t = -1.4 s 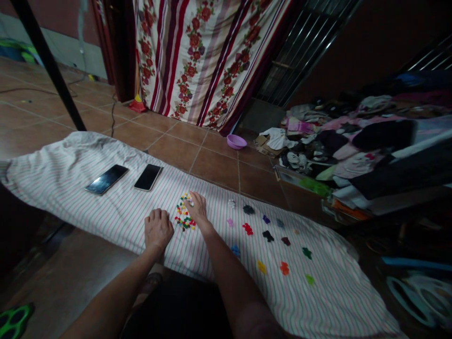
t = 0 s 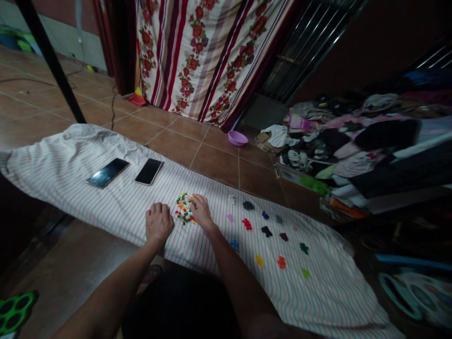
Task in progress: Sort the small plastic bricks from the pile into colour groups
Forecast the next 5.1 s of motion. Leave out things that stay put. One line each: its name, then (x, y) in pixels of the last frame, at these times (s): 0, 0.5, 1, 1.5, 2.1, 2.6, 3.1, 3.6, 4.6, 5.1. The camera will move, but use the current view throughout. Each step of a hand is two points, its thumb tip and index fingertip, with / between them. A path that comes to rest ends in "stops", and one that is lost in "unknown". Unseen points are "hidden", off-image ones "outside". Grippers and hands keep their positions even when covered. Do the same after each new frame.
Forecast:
small dark grey plastic brick: hidden hidden hidden (193, 201) (204, 205) (204, 210) (207, 214) (203, 207) hidden (262, 231)
right hand: (192, 204)/(187, 201) (184, 199)/(180, 197) (185, 199)/(183, 199) (194, 203)/(191, 201) (205, 206)/(203, 204) (210, 210)/(211, 210) (211, 209)/(210, 210) (205, 210)/(203, 207) unknown

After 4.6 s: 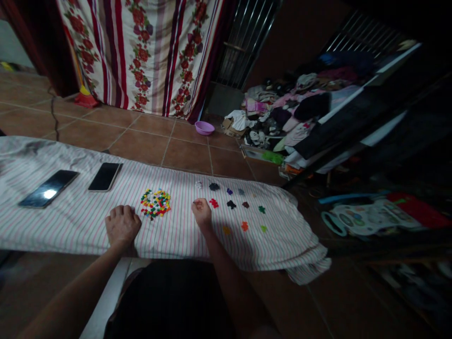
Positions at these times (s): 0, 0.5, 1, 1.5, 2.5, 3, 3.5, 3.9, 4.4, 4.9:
small dark grey plastic brick: hidden (225, 205) (239, 204) (236, 201) (223, 198) (216, 192) (215, 191) (212, 191) (216, 186) hidden

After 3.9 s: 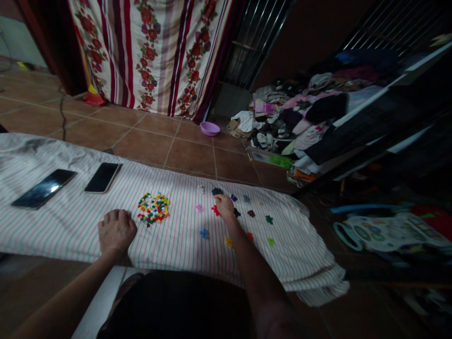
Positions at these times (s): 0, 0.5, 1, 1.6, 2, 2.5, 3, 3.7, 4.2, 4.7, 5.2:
left hand: (129, 218)/(126, 217) (129, 218)/(126, 217) (128, 219)/(127, 217) (127, 219)/(127, 217) (138, 218)/(134, 206) (156, 207)/(152, 195) (144, 208)/(145, 200) (137, 209)/(139, 207) (136, 217)/(139, 212) stops
right hand: (219, 200)/(214, 199) (223, 195)/(217, 191) (184, 204)/(177, 203) (166, 212)/(162, 208) (167, 211)/(162, 207) (167, 211)/(162, 207) (169, 211)/(163, 207) (169, 211)/(163, 207) (171, 212)/(164, 206) (174, 212)/(167, 206) (170, 212)/(166, 208)

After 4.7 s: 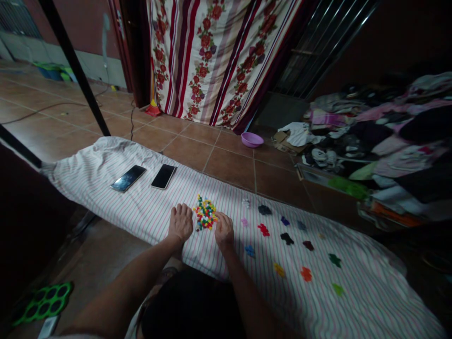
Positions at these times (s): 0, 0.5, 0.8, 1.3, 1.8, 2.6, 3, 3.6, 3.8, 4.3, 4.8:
right hand: (220, 222)/(214, 214) (217, 220)/(213, 216) (214, 222)/(212, 219) (199, 227)/(195, 223) (209, 219)/(206, 214) (217, 222)/(215, 216) (211, 220)/(207, 213) (209, 216)/(206, 210) (212, 212)/(210, 206) (214, 215)/(212, 208) (215, 218)/(209, 209)

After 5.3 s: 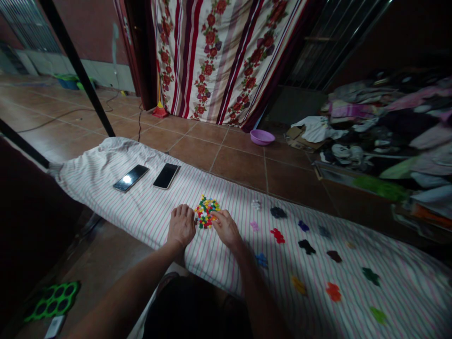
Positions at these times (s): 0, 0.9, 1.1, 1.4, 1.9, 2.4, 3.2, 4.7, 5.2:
right hand: (214, 221)/(209, 213) (218, 222)/(213, 217) (218, 222)/(213, 216) (218, 224)/(213, 220) (217, 224)/(213, 221) (214, 226)/(208, 220) (217, 225)/(214, 221) (216, 226)/(213, 220) (214, 227)/(212, 215)

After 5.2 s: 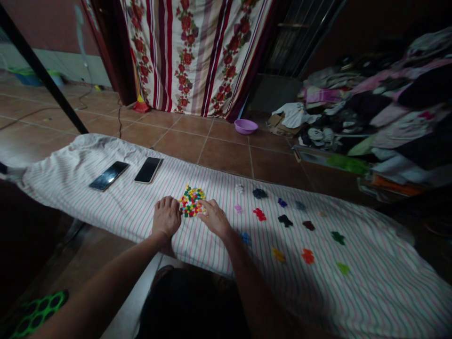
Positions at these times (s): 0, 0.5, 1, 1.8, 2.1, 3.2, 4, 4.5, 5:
small brown plastic brick: hidden hidden (191, 209) (193, 208) (198, 207) (246, 200) (315, 231) (310, 228) (306, 225)
right hand: (200, 215)/(198, 204) (201, 215)/(198, 210) (192, 220)/(190, 218) (193, 212)/(192, 212) (200, 211)/(197, 209) (249, 208)/(245, 202) (320, 236)/(316, 228) (318, 233)/(314, 226) (313, 227)/(309, 221)

